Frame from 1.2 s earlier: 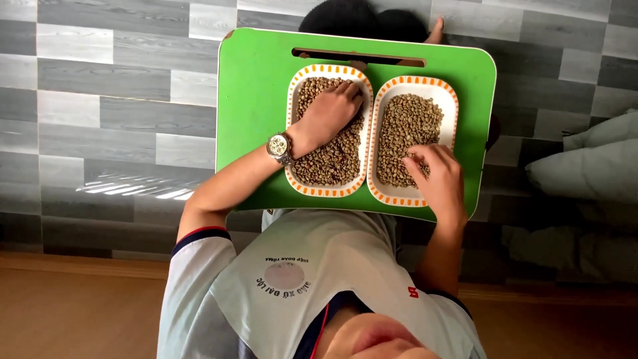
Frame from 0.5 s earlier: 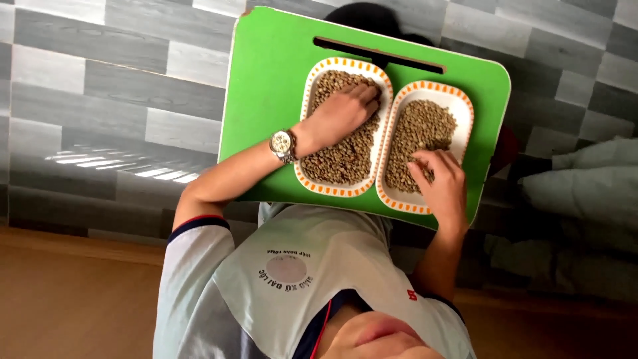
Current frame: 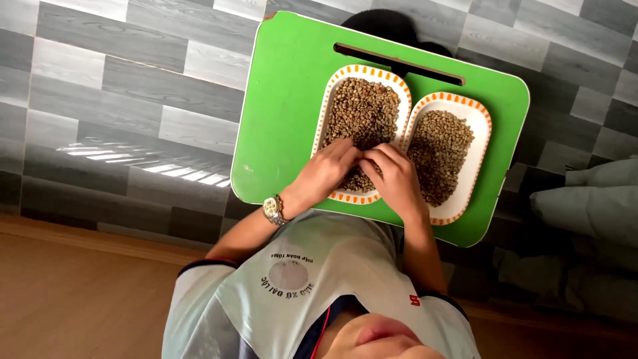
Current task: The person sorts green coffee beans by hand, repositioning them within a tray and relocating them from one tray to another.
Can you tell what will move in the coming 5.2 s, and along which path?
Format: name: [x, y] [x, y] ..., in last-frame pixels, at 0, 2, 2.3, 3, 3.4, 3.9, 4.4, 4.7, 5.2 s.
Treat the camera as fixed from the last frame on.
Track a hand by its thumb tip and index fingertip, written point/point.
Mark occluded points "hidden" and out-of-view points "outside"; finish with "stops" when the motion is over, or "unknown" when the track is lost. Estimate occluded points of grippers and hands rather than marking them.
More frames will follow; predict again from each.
left hand: [355, 154]/[353, 158] [350, 131]/[351, 114] [344, 137]/[346, 126] [354, 118]/[354, 102] [354, 119]/[350, 106] [349, 119]/[348, 109] [346, 112]/[350, 102] [344, 119]/[354, 103] [340, 117]/[351, 102]
right hand: [362, 161]/[363, 158] [388, 134]/[389, 124] unknown

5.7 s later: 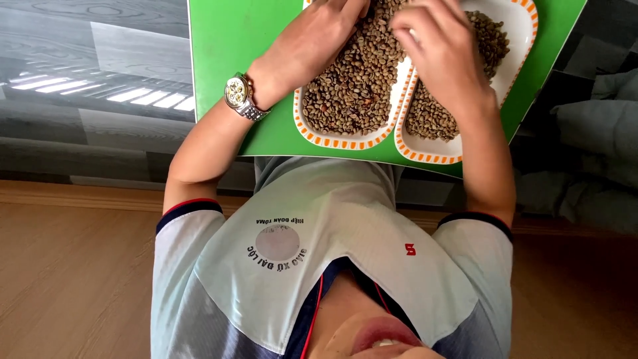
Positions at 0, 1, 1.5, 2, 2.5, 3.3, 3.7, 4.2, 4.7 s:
left hand: [351, 23]/outside [355, 35]/[356, 28] [350, 35]/[355, 27] [349, 32]/[356, 26] [351, 37]/[355, 29] [448, 107]/[443, 108] [437, 108]/[433, 109] [286, 67]/[277, 47] [286, 56]/[285, 35]
right hand: [394, 23]/[396, 28] [409, 73]/[413, 67] [391, 55]/[392, 48] [389, 53]/[392, 51] [455, 102]/[462, 97] [443, 107]/[441, 122] [451, 112]/[459, 110] [348, 69]/[349, 56] [340, 61]/[341, 51]

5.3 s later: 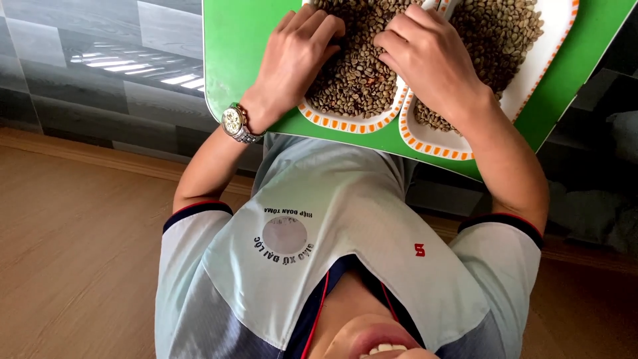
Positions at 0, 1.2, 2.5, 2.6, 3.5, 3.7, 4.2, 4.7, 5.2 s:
left hand: [335, 47]/[337, 30] [452, 99]/[456, 89] [343, 38]/[346, 21] [341, 40]/[346, 24] [439, 106]/[460, 100] [432, 57]/[435, 40] [368, 39]/[393, 35] [338, 24]/[342, 7] [353, 12]/outside
right hand: [384, 45]/[380, 42] [484, 83]/[485, 79] [377, 22]/[373, 21] [381, 25]/[376, 27] [488, 96]/[492, 85] [477, 92]/[484, 86] [457, 69]/[461, 64] [416, 19]/outside [415, 14]/[415, 9]

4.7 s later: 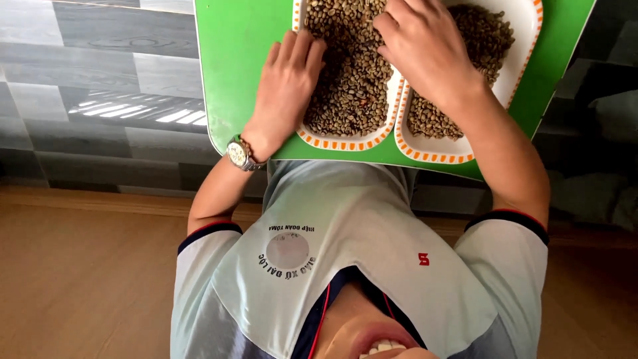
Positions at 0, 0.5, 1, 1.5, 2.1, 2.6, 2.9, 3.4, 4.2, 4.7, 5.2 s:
left hand: [315, 58]/[316, 43] [328, 46]/[331, 31] [333, 48]/[333, 41] [335, 52]/[335, 46] [381, 68]/[387, 58] [343, 43]/[344, 34] [328, 71]/[329, 68] [359, 95]/[360, 79] [333, 64]/[338, 53] [350, 78]/[350, 47] [350, 80]/[352, 55]
right hand: [383, 45]/[384, 25] [381, 41]/[381, 37] [385, 42]/[381, 39] [441, 82]/[444, 68] [447, 91]/[452, 83] [367, 51]/[369, 41] [375, 41]/[373, 45] [423, 80]/[425, 68] [372, 69]/[365, 53] [366, 75]/[361, 52] [366, 68]/[363, 56]

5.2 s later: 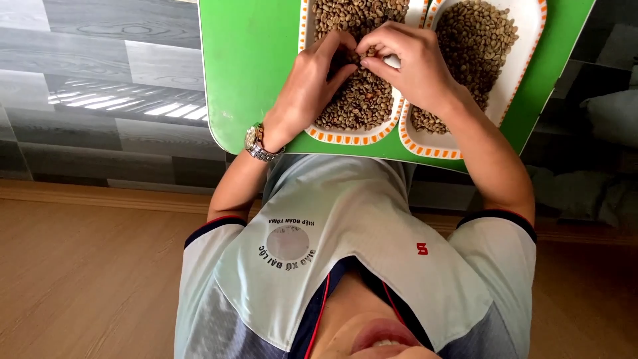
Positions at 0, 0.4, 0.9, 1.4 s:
left hand: [350, 73]/[353, 46] [353, 65]/[350, 52] [359, 72]/[350, 64] [357, 73]/[353, 65]
right hand: [366, 61]/[363, 49] [369, 58]/[367, 48] [366, 60]/[367, 53] [375, 68]/[371, 67]

